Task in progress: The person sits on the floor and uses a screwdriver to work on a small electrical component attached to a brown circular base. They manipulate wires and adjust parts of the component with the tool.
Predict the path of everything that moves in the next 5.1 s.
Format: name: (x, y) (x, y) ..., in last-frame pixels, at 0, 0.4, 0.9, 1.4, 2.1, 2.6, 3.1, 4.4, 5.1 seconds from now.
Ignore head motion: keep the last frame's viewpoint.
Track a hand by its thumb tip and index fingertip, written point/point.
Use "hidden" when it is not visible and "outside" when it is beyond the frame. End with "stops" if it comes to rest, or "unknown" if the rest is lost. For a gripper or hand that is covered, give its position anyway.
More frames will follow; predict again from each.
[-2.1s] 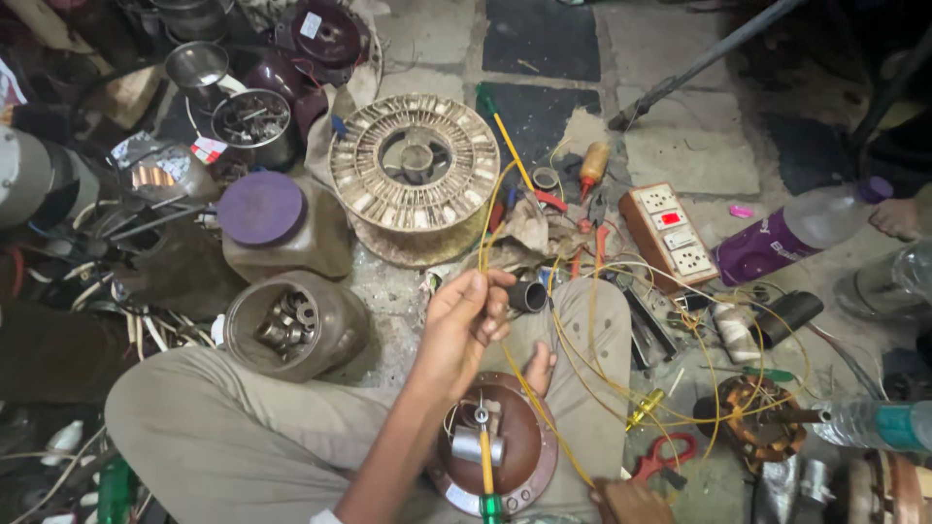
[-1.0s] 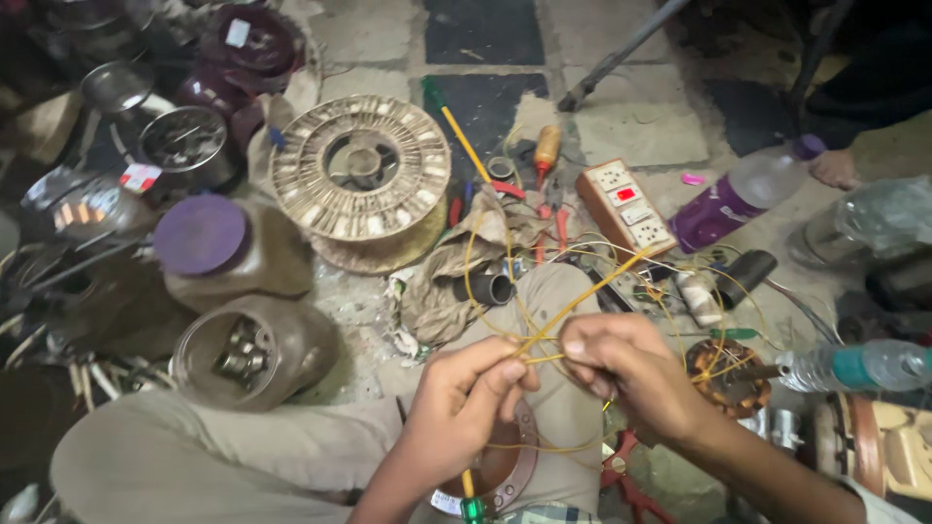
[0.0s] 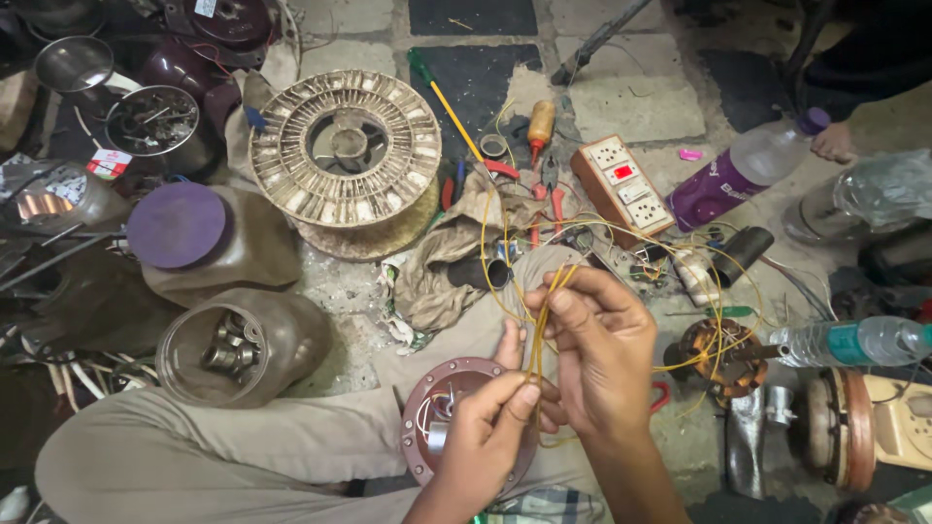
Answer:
bunch of thin yellow wires: (540, 332) (489, 313) (408, 331) (405, 331) (376, 314) hidden hidden (386, 311) (488, 302)
left hand: (532, 388)/(555, 398) (477, 345)/(500, 352) (398, 350)/(420, 360) (388, 349)/(415, 356) (357, 331)/(388, 338) unknown
right hand: (561, 295)/(562, 274) (497, 318)/(501, 315) (544, 241)/(541, 236) (517, 313)/(520, 287) (753, 379)/(758, 396) (645, 357)/(661, 341) (671, 250)/(675, 245) (664, 211)/(668, 202) (498, 350)/(499, 337)

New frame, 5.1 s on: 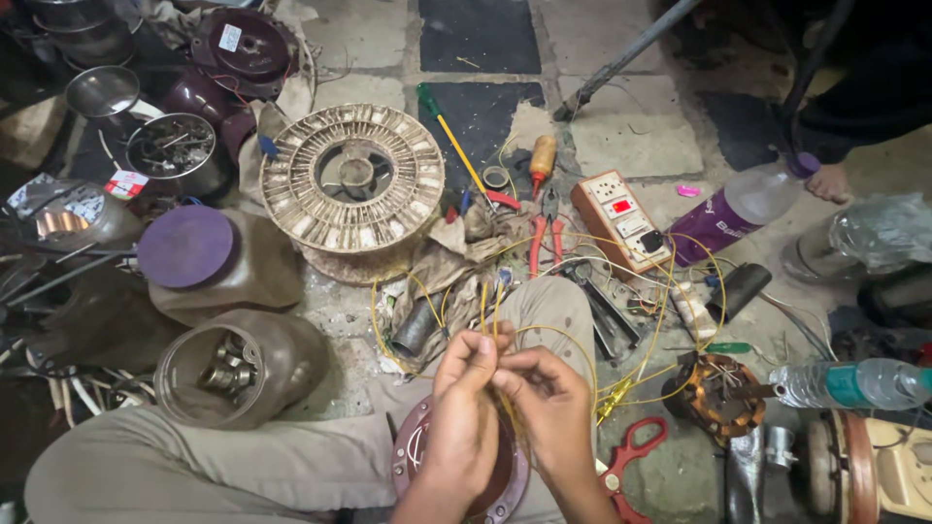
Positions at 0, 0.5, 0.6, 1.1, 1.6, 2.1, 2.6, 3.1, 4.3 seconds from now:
bunch of thin yellow wires: (491, 327) (516, 333) (518, 331) (511, 341) (505, 345) (499, 340) (518, 340) (857, 297) (874, 279)
left hand: (482, 343)/(491, 349) (485, 345)/(495, 359) (487, 346)/(495, 360) (499, 357)/(505, 350) (495, 363)/(492, 357) (499, 358)/(492, 361) (460, 347)/(450, 339) (466, 331)/(442, 315) (556, 298)/(557, 279)
right hand: (499, 375)/(501, 362) (549, 372)/(542, 355) (551, 371)/(543, 355) (520, 391)/(525, 383) (507, 389)/(507, 377) (508, 391)/(506, 375) (550, 367)/(550, 360) (828, 317)/(824, 329) (860, 291)/(871, 307)

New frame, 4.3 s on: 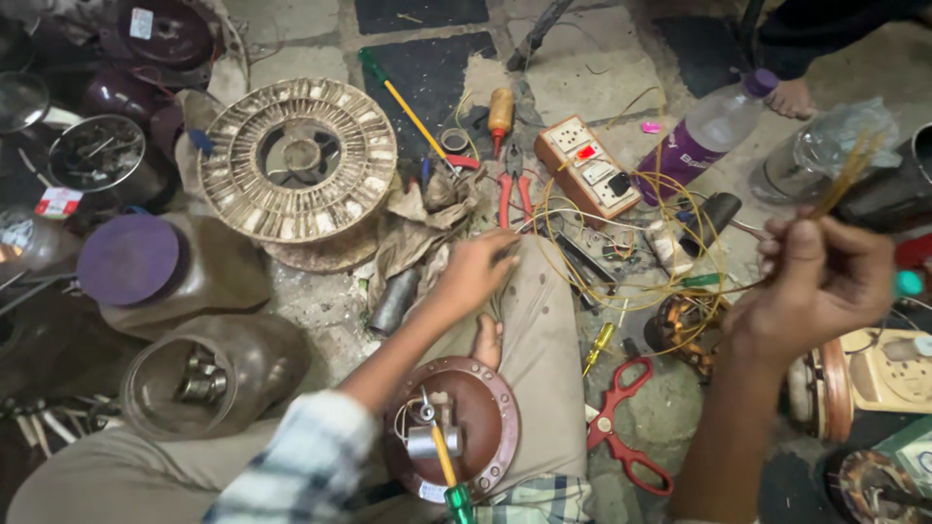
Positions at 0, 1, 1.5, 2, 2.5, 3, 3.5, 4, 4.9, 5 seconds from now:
bunch of thin yellow wires: (823, 208) (619, 328) (627, 318) (564, 382) (521, 415) (504, 413) (497, 415) (496, 416) (485, 413) (485, 412)
screwdriver with green handle and yellow shaft: (450, 477) (448, 462) (420, 435) (427, 450) (418, 455) (423, 458) (423, 456) stops
round brown fan motor: (450, 429) (438, 418) (440, 401) (442, 424) (441, 428) (443, 428) (443, 425) (444, 426) (436, 407) (434, 401)
left hand: (517, 262)/(517, 243) (466, 510)/(475, 503) (435, 457)/(445, 459) (439, 474)/(446, 501) (427, 471)/(435, 498) (462, 504)/(439, 516) stops
right hand: (809, 222)/(820, 237) (636, 344)/(634, 337) (638, 337)/(638, 322) (579, 396)/(574, 384) (538, 425)/(533, 412) (519, 419)/(513, 410) (514, 422)/(507, 412) (512, 420)/(505, 412) (502, 421)/(498, 412) (502, 421)/(497, 412)

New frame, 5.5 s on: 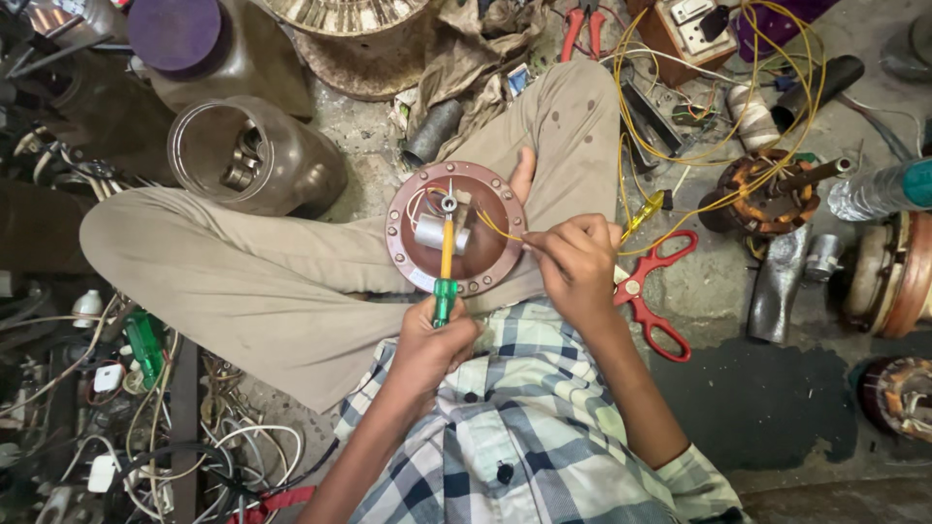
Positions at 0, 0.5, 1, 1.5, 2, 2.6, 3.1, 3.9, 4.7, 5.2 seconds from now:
right hand: (532, 251)/(526, 240) (532, 250)/(524, 239) (537, 248)/(523, 236) (543, 240)/(531, 227) (547, 238)/(536, 225) stops

